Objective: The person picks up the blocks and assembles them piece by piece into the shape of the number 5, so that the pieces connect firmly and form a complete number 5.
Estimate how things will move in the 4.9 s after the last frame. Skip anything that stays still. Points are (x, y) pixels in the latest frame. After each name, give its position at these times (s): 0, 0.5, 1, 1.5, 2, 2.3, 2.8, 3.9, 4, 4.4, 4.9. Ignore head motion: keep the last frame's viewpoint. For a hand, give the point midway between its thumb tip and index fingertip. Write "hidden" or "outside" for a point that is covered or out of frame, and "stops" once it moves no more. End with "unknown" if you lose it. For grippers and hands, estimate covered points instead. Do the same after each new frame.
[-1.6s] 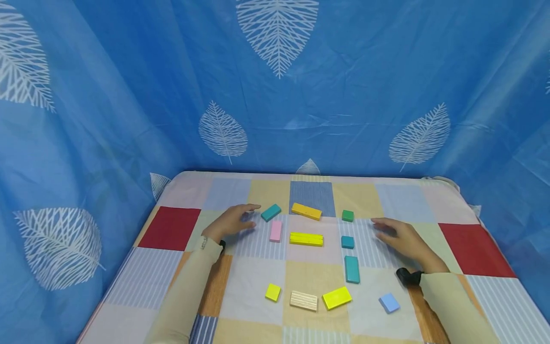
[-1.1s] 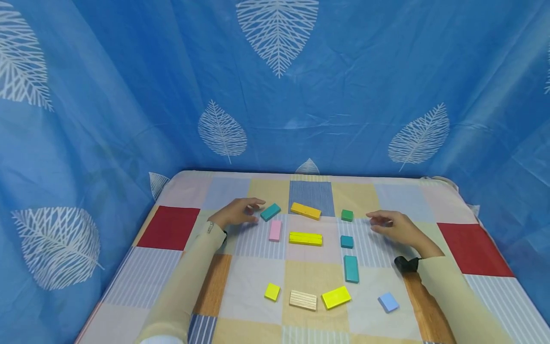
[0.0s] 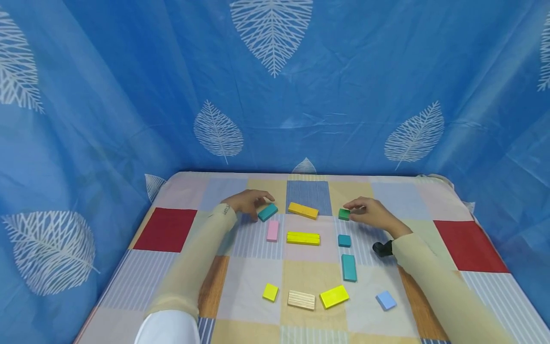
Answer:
right hand: (349, 212) (338, 210) (327, 211) (317, 212) (315, 214) (316, 212) (320, 210) (323, 211) stops

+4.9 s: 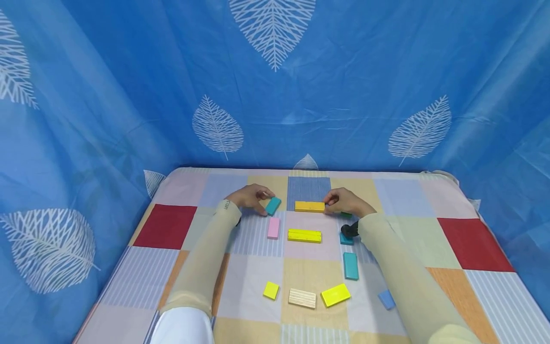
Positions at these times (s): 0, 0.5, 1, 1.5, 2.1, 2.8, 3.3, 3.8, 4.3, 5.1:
teal rectangular block: (273, 205) (282, 206) (287, 208) stops
left hand: (272, 206) (281, 207) (288, 210) stops
right hand: (326, 208) (326, 208) (327, 208) (327, 208) (326, 208) (329, 199) (347, 197) (355, 209) (354, 212) (348, 209)

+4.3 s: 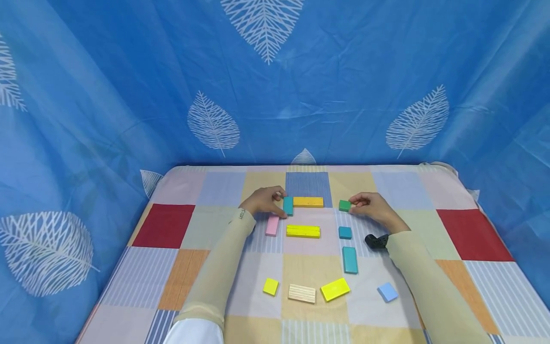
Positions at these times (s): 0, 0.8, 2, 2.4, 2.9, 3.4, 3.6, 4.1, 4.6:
small green square block: (345, 205) (339, 203) (330, 202) stops
left hand: (289, 208) (288, 208) (288, 207) (288, 207) (288, 207) (289, 206) (288, 203) (279, 200) (272, 214)
right hand: (352, 207) (347, 204) (337, 202) (335, 202) (335, 202) (335, 201) (336, 200) (334, 201) (324, 218)

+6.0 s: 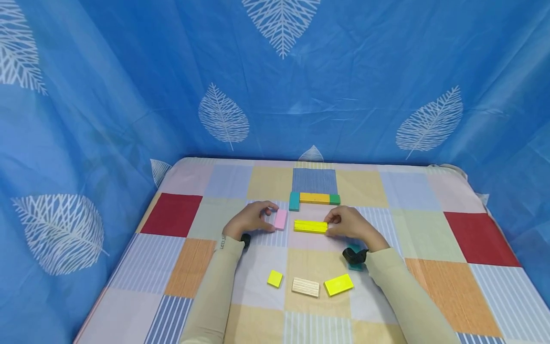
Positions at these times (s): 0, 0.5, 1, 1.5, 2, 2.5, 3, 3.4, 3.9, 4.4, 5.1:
pink rectangular block: (280, 219) (285, 219) (288, 219) (291, 219) stops
left hand: (278, 221) (283, 221) (286, 221) stops

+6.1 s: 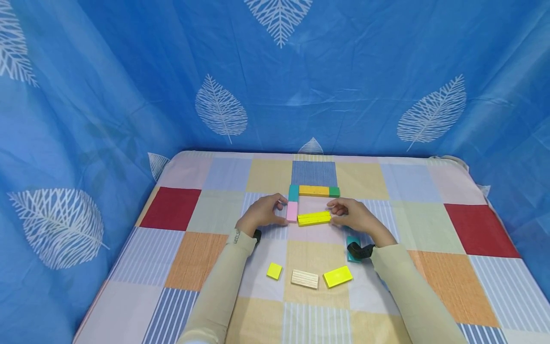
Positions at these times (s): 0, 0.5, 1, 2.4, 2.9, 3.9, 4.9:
small teal square block: hidden (349, 224) (349, 224) (346, 222) (341, 222) stops
left hand: (289, 214) (288, 218) (278, 236) (272, 272) stops
right hand: (331, 215) (342, 212) (358, 218) (355, 225) (349, 225) (345, 224) (358, 229)

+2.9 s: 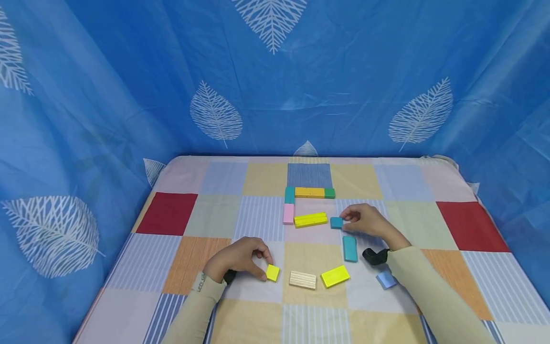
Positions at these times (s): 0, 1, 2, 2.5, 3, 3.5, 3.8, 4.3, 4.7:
teal rectangular block: (350, 248) (350, 248) (350, 248) (350, 248) (350, 250) (348, 248) (345, 246) (340, 245) (338, 242)
right hand: (344, 225) (341, 225) (353, 229) (361, 249) (357, 254) (356, 252) (351, 249) (347, 247) (345, 245)

